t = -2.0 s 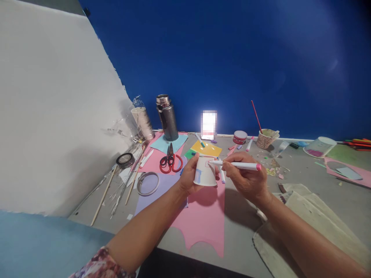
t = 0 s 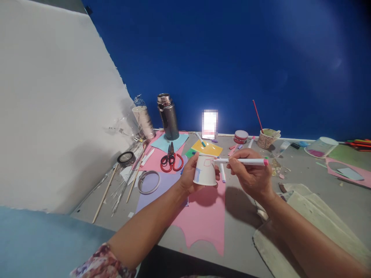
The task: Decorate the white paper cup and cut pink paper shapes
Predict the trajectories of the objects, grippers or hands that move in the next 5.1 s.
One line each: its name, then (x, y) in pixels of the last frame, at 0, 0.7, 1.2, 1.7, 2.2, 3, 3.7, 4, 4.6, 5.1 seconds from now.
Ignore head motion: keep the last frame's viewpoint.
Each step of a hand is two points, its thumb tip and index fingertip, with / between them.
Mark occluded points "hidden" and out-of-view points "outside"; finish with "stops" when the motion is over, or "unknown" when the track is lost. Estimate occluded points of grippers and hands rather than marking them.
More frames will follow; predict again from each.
white paper cup with drawings: (205, 171) (205, 170) (205, 169) (206, 170) (207, 171) (207, 172) (206, 170) (209, 165) (208, 154) (224, 153)
white marker with pink end: (243, 161) (239, 164) (240, 164) (241, 164) (238, 165) (240, 163) (237, 165) (248, 157) (242, 151) (257, 148)
left hand: (200, 151)/(216, 161) (199, 150)/(217, 160) (199, 150)/(217, 160) (200, 151)/(217, 159) (201, 151)/(217, 159) (201, 151)/(217, 160) (199, 151)/(215, 159) (199, 150)/(216, 157) (201, 151)/(202, 142) (207, 155)/(223, 157)
right hand: (230, 159)/(229, 163) (228, 161)/(227, 166) (228, 162)/(227, 167) (228, 161)/(227, 166) (227, 161)/(226, 166) (229, 160)/(228, 164) (226, 162)/(225, 168) (234, 154)/(234, 157) (231, 146)/(230, 150) (237, 147)/(239, 145)

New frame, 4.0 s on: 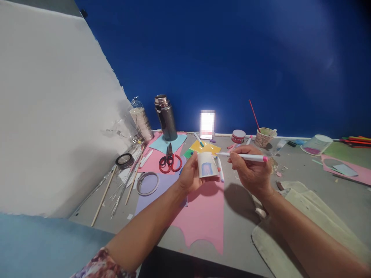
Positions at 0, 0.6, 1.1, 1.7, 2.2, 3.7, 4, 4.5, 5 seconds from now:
white paper cup with drawings: (208, 165) (206, 154) (221, 153) (210, 170) (203, 165) stops
white marker with pink end: (245, 157) (239, 151) (253, 147) (237, 156) (235, 177) (231, 179) (230, 180) (232, 179) (233, 179)
left hand: (197, 150)/(214, 157) (199, 151)/(200, 142) (204, 155)/(221, 156) (208, 157)/(216, 160) (196, 150)/(208, 155) (196, 151)/(209, 156) stops
right hand: (231, 154)/(231, 157) (228, 146)/(228, 150) (234, 146)/(236, 145) (225, 154)/(224, 151) (224, 173)/(220, 173) (220, 177)/(217, 178) stops

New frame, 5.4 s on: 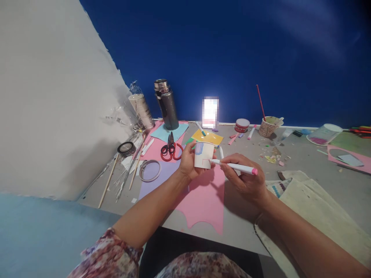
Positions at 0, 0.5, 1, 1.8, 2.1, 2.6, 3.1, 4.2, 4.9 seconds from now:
white paper cup with drawings: (203, 155) (203, 154) (204, 154) (203, 154) (204, 155) (204, 156) (205, 156) (215, 162) (225, 140)
white marker with pink end: (235, 166) (234, 169) (231, 171) (234, 170) (237, 171) (236, 169) (235, 169) (235, 158) (256, 149)
left hand: (196, 141)/(212, 143) (195, 141)/(211, 143) (196, 141)/(213, 143) (195, 141)/(211, 142) (197, 141)/(212, 143) (197, 141)/(212, 143) (198, 141)/(213, 144) (219, 151)/(215, 147) (216, 155)/(215, 137)
right hand: (223, 164)/(220, 166) (222, 168)/(218, 168) (219, 170)/(215, 171) (223, 167)/(219, 169) (224, 167)/(219, 169) (223, 166)/(220, 169) (223, 166)/(219, 168) (224, 158)/(223, 156) (240, 142)/(245, 142)

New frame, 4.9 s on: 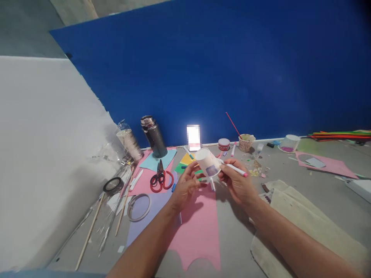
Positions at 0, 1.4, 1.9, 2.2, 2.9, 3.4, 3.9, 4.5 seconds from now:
white paper cup with drawings: (208, 164) (203, 168) (201, 175) (210, 190) (196, 182) (202, 188) stops
white marker with pink end: (234, 168) (222, 175) (226, 166) (221, 171) (233, 162) (229, 166) (223, 165) (220, 170)
pink marker cap: hidden hidden hidden (187, 179) (187, 179) (186, 179) (196, 169) (203, 174)
left hand: (201, 180)/(199, 162) (200, 174)/(206, 169) (209, 187)/(203, 170) (210, 196)/(213, 174) (201, 182)/(195, 162) (185, 179)/(188, 176) (198, 171)/(197, 170) (203, 175)/(204, 175)
right hand: (220, 164)/(225, 163) (219, 177)/(214, 172) (220, 172)/(217, 163) (218, 177)/(214, 168) (228, 162)/(222, 158) (223, 165)/(219, 163) (223, 161)/(219, 164) (216, 167)/(212, 172)

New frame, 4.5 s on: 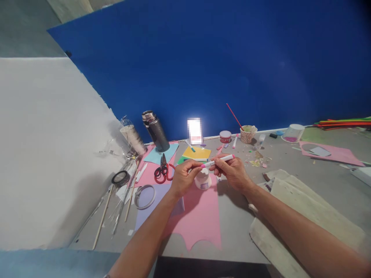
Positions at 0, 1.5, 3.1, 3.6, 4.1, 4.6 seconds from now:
white paper cup with drawings: (202, 179) (202, 179) (202, 179) (202, 179) (195, 167) (194, 171)
white marker with pink end: (219, 161) (210, 166) stops
white marker with green end: (190, 146) (190, 146) (224, 156) (235, 146) (228, 156) (215, 176)
white marker with blue end: hidden (225, 153) (208, 169) stops
blue marker cap: hidden (208, 156) hidden (198, 162) hidden hidden
left hand: (203, 166)/(204, 166) (208, 156)/(207, 160) (205, 163)/(201, 173) (199, 178)/(199, 160) (188, 153)/(199, 157) (190, 157)/(201, 163)
right hand: (215, 158)/(211, 163) (224, 150)/(218, 151) (227, 145)/(224, 151) (238, 138)/(238, 144) (226, 151)/(222, 155) (210, 177)/(209, 178)

